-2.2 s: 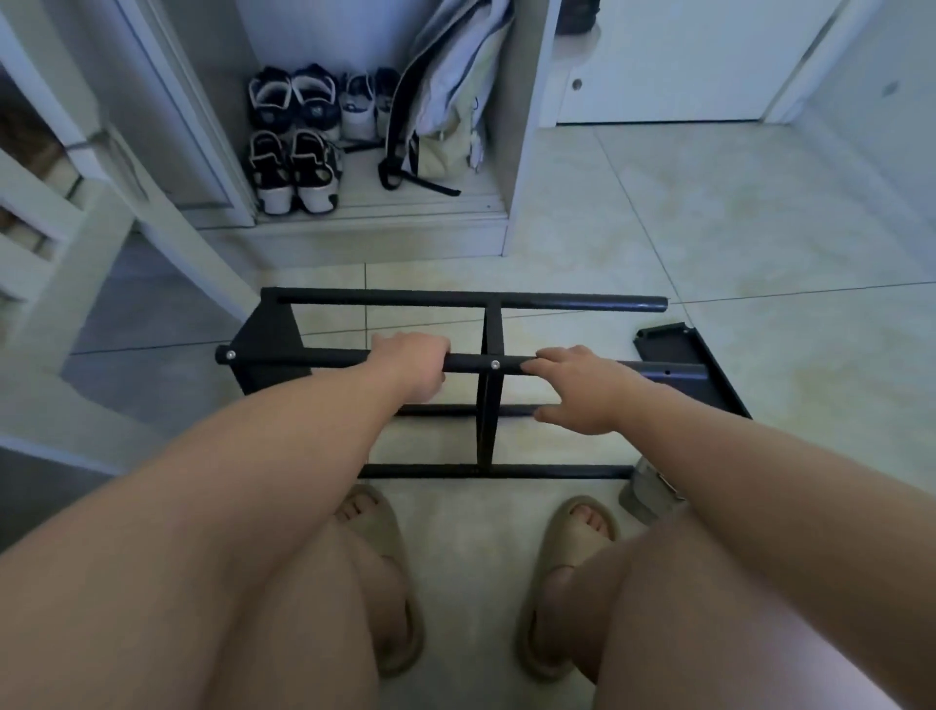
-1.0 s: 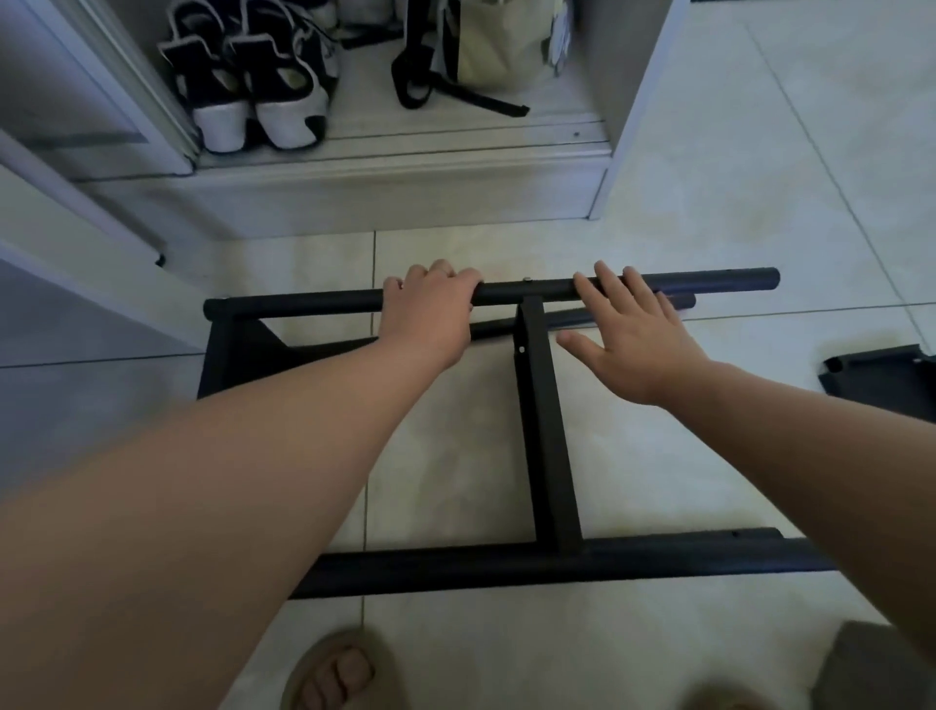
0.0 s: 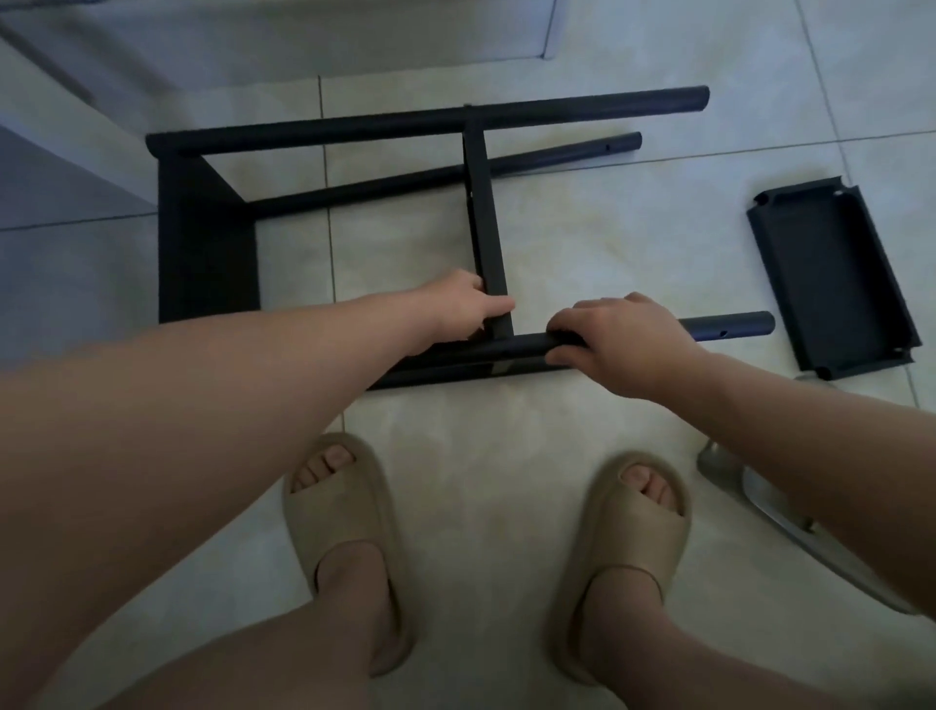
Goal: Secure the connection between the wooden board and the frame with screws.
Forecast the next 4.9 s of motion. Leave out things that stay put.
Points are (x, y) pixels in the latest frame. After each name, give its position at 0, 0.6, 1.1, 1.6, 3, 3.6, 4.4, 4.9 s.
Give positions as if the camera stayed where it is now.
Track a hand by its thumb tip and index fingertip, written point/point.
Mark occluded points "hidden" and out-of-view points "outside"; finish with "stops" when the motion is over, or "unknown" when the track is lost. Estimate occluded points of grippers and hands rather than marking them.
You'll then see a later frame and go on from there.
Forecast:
silver screw: hidden hidden hidden hidden (807, 364) (506, 337) (509, 362) (509, 360)
left hand: (520, 305)/(501, 316) (513, 285)/(474, 260) (765, 402)/(744, 355) (756, 470)/(739, 454) (672, 380)/(672, 366) (472, 277)/(462, 304) (499, 308)/(486, 342) (501, 308)/(487, 343)
right hand: (546, 345)/(555, 338) (584, 347)/(583, 308) (868, 503)/(853, 422) (815, 488)/(799, 448) (807, 375)/(828, 380) (520, 339)/(515, 341) (521, 378)/(524, 378) (517, 375)/(519, 375)

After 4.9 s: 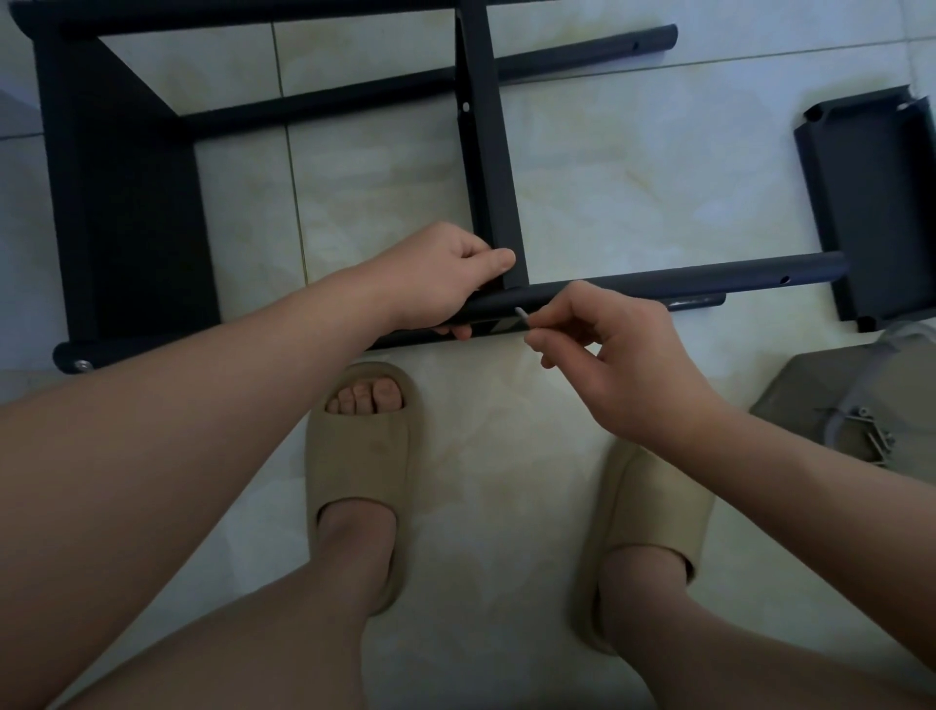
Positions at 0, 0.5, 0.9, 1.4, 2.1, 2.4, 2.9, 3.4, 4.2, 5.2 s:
black shelf rack frame: (488, 164) (488, 165) (489, 166) (488, 161) (476, 163) (476, 163) (476, 163) (476, 163) (476, 163) (511, 189)
small metal nut: hidden hidden hidden hidden hidden hidden (802, 382) (873, 408) (677, 216) hidden
left hand: (512, 248)/(493, 294) (510, 249)/(494, 294) (510, 250)/(485, 295) (509, 239)/(484, 270) (872, 382)/(857, 344) (846, 427)/(802, 386) (825, 417)/(813, 391) (843, 427)/(833, 408) (632, 151)/(672, 232) (527, 262)/(492, 286)
right hand: (534, 334)/(537, 334) (530, 327)/(525, 327) (524, 322)/(526, 325) (515, 310)/(534, 318) (869, 407)/(889, 335) (856, 431)/(868, 390) (815, 387)/(800, 374) (875, 411)/(876, 408) (696, 225)/(676, 208) (514, 348)/(556, 350)

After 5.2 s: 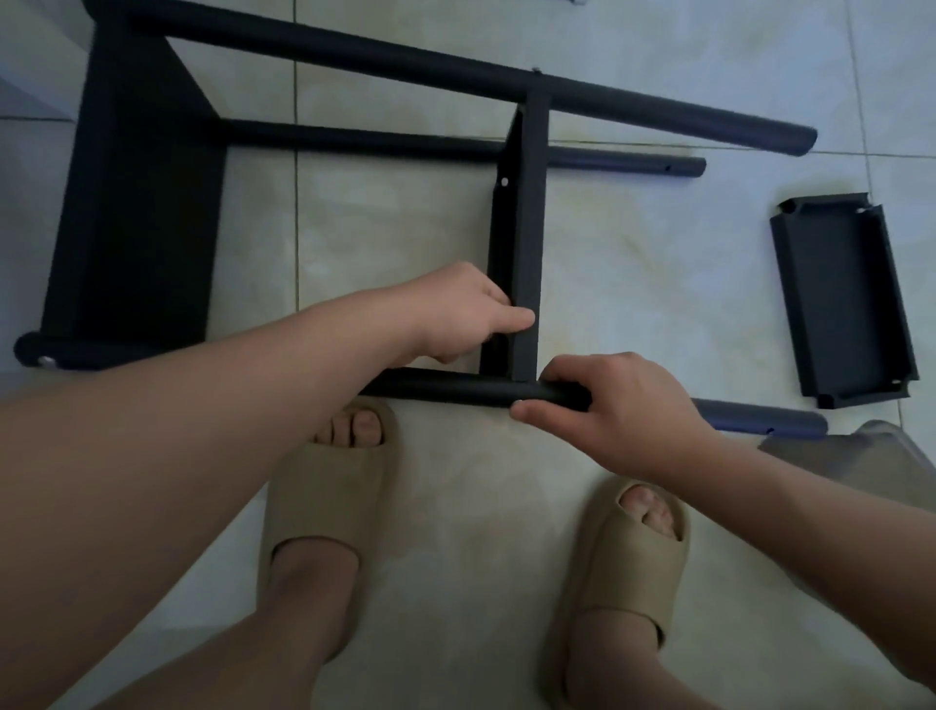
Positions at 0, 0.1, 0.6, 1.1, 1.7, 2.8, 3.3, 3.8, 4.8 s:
black shelf rack frame: (518, 242) (533, 251) stops
left hand: (533, 318)/(497, 339) (539, 331)/(502, 350) (515, 336)/(501, 359) (467, 343)/(494, 340) (495, 367)/(505, 365) (502, 382)/(513, 375) (503, 382)/(518, 379) (505, 381)/(515, 387) (509, 381)/(516, 393)
right hand: (515, 403)/(552, 407) (513, 420)/(550, 419) (501, 416)/(535, 261) stops

